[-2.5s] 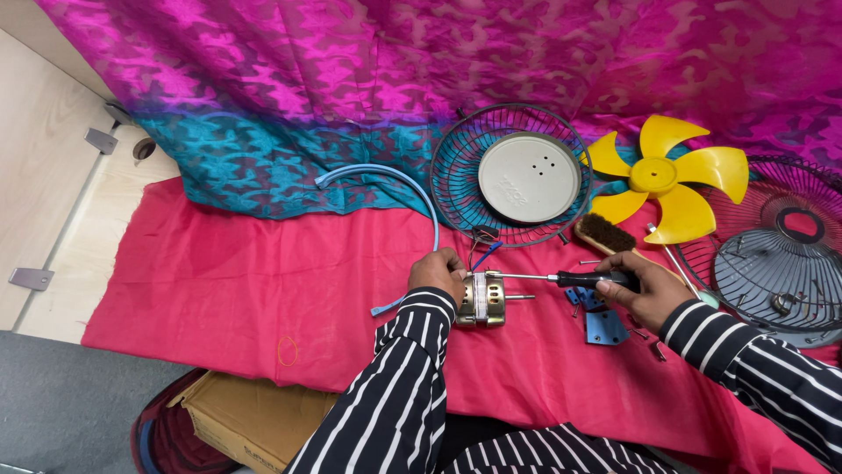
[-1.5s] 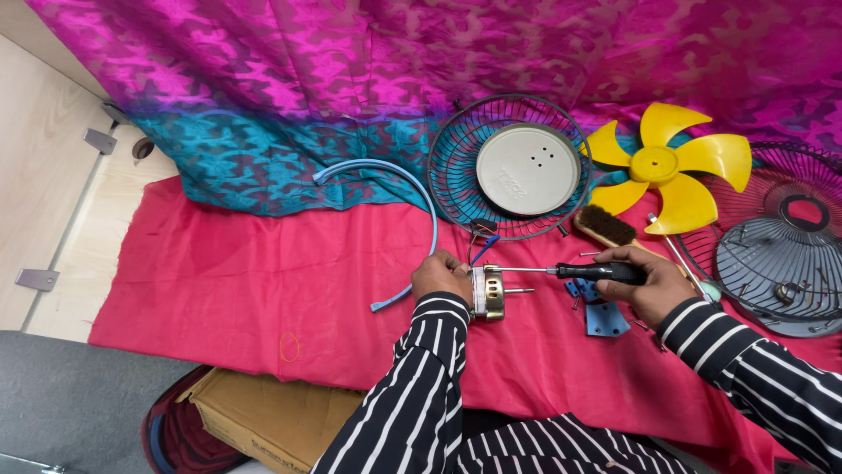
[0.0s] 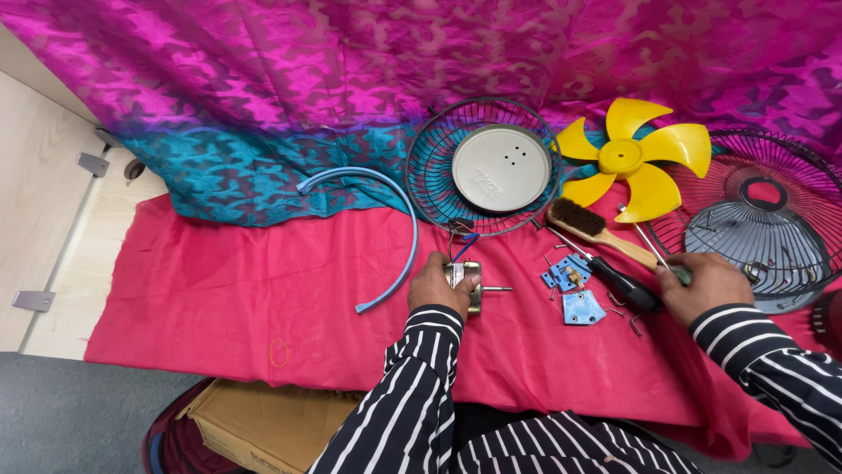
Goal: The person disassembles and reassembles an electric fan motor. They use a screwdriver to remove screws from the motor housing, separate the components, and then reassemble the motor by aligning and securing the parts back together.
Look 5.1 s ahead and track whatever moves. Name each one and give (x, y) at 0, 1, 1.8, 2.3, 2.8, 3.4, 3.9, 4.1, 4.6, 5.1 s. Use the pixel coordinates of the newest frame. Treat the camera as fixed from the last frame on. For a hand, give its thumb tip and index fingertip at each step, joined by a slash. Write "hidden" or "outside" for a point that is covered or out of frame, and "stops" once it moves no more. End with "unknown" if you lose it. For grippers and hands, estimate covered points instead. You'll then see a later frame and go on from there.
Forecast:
metal fan motor: (460, 288) (465, 287) (463, 288) (465, 286) (462, 288) (448, 291) (445, 289) (445, 290) (436, 288) (447, 289)
black wire fan grille with open centre ring: (747, 217) (759, 197) (729, 167) stops
yellow fan blade: (620, 157) (620, 157) (633, 141) (626, 149) stops
long silver screw: hidden hidden hidden hidden hidden (532, 259) (472, 268) stops
left hand: (478, 278)/(447, 262) (477, 280)/(448, 263) (477, 286)/(449, 265) (476, 283)/(447, 264) (479, 285)/(450, 263) (449, 267)/(450, 262) (448, 269)/(447, 262) (445, 272)/(445, 265) (447, 265)/(446, 264) (454, 268)/(449, 264)
right hand: (659, 270)/(672, 260) (735, 274)/(727, 266) (702, 240)/(716, 245) (701, 247)/(714, 253) (716, 248)/(722, 257) (543, 268)/(537, 261) (478, 274)/(481, 267) (475, 273)/(476, 267) (476, 284)/(477, 278) (477, 284)/(474, 271)

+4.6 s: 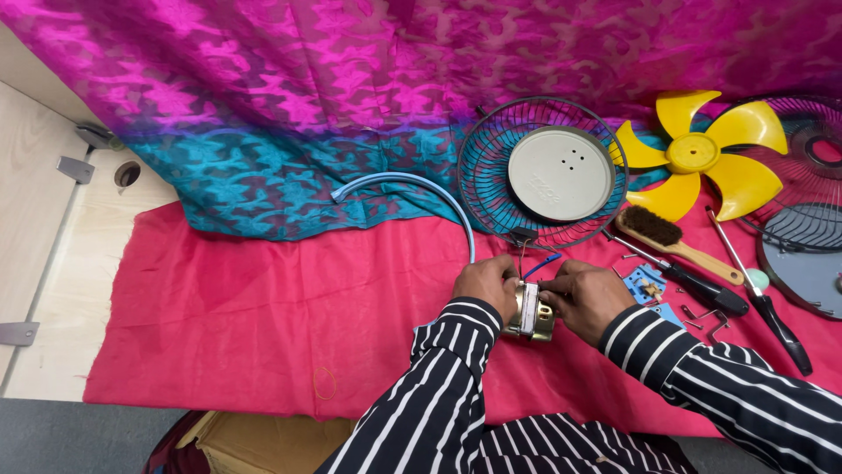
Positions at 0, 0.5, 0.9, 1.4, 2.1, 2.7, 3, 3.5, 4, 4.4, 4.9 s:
long silver screw: (538, 286) (540, 283) (540, 283) (536, 284) (541, 285) (565, 285) (610, 283) (630, 257) (637, 249) (628, 250) (631, 262)
left hand: (515, 280)/(512, 278) (515, 281)/(510, 277) (527, 271)/(506, 267) (514, 280)/(500, 285) (516, 285)/(510, 283) (525, 279)/(520, 277) (519, 279)/(517, 276) (580, 267)/(573, 262) (585, 244)/(589, 229) (625, 256)/(624, 249) (608, 279)/(617, 263)
right hand: (547, 299)/(545, 292) (548, 299)/(542, 285) (549, 297)/(542, 285) (550, 302)/(538, 285) (553, 296)/(546, 284) (585, 294)/(582, 285) (629, 275)/(636, 267) (641, 260)/(621, 249) (650, 245)/(642, 241) (641, 244)/(624, 246) (638, 255)/(621, 274)

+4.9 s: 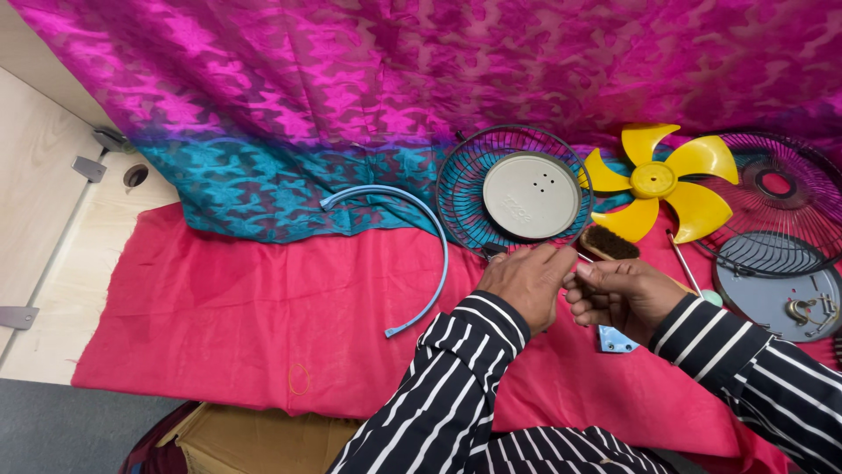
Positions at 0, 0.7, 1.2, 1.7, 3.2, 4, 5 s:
long silver screw: (575, 270) (574, 278) (573, 300) (566, 302) stops
left hand: (555, 285)/(563, 270) (572, 282)/(562, 279) (538, 271)/(527, 270) (533, 282)/(529, 282) (538, 290)/(541, 293) (534, 291)/(535, 295) (531, 286)/(530, 290)
right hand: (591, 267)/(576, 284) (585, 275)/(578, 288) (585, 305)/(593, 313) (643, 296)/(642, 283) (650, 325)/(660, 306) (644, 319)/(642, 304) (621, 275)/(616, 271)

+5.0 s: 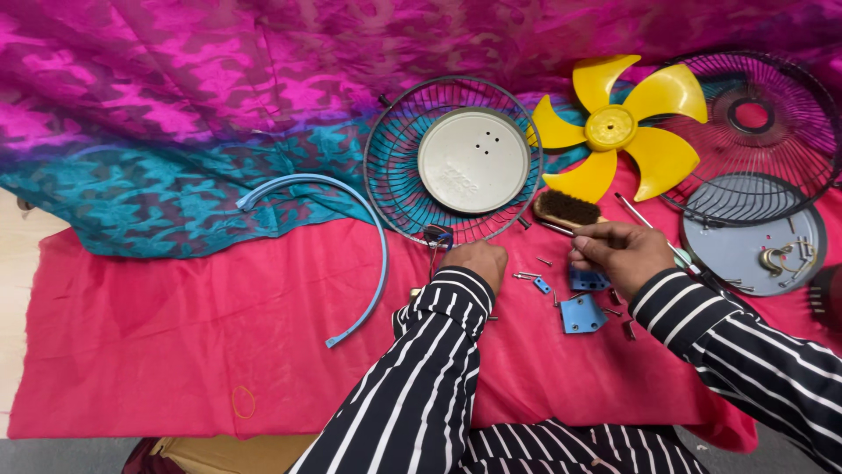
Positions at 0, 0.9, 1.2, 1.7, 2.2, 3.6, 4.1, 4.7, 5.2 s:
long silver screw: (574, 238) (594, 219) (590, 222) (585, 232) (575, 238) (530, 256) (516, 256) (493, 279) (470, 281)
left hand: (489, 261)/(490, 265) (580, 225)/(580, 223) (575, 225)/(574, 225) (571, 230)/(571, 230) (567, 235)/(564, 231) (522, 231)/(513, 265) (498, 235)/(492, 254) (429, 270)/(422, 269) (436, 280)/(431, 281)
right hand: (583, 240)/(578, 234) (623, 220)/(611, 211) (617, 220)/(606, 212) (601, 213)/(603, 252) (594, 234)/(586, 242) (539, 255)/(539, 269) (530, 255)/(529, 262) (502, 270)/(507, 275) (476, 277)/(486, 284)

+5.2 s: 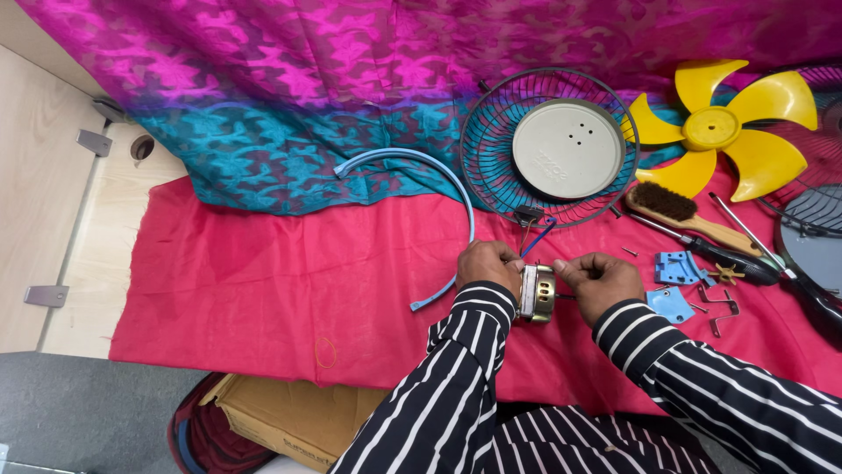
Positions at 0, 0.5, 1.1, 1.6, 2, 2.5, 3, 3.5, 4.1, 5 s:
black-handled screwdriver: (701, 246) (701, 246) (701, 246) (701, 246) (701, 246) (701, 246) (701, 246) (695, 243) (685, 243) (619, 292)
left hand: (521, 262)/(516, 262) (522, 264)/(520, 262) (511, 259)/(510, 257) (521, 258)/(511, 264) (542, 274)/(525, 267) (533, 281)/(523, 268) (537, 282)/(527, 267) (526, 271)/(518, 264) (543, 277)/(518, 266) (537, 276)/(516, 266)
right hand: (558, 265)/(566, 274) (552, 270)/(551, 268) (550, 277)/(549, 268) (549, 274)/(546, 266) (556, 270)/(554, 271) (550, 270)/(558, 266) (553, 273)/(567, 269) (735, 274)/(749, 251) (730, 279)/(729, 246) (682, 325)/(669, 295)

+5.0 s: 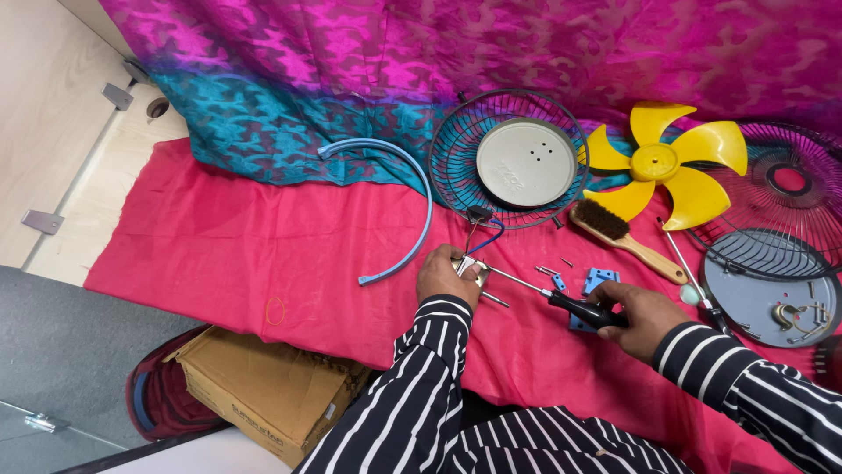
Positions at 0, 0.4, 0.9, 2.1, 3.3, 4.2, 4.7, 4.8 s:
black-handled screwdriver: (553, 298) (550, 296) (548, 301) (547, 296) (541, 289) stops
right hand: (599, 332)/(593, 303) (593, 333)/(587, 300) (585, 343)/(582, 308) (591, 333)/(580, 300) (573, 315)/(586, 308) (578, 305)/(577, 314) (567, 311)/(580, 301) (569, 307)/(580, 301)

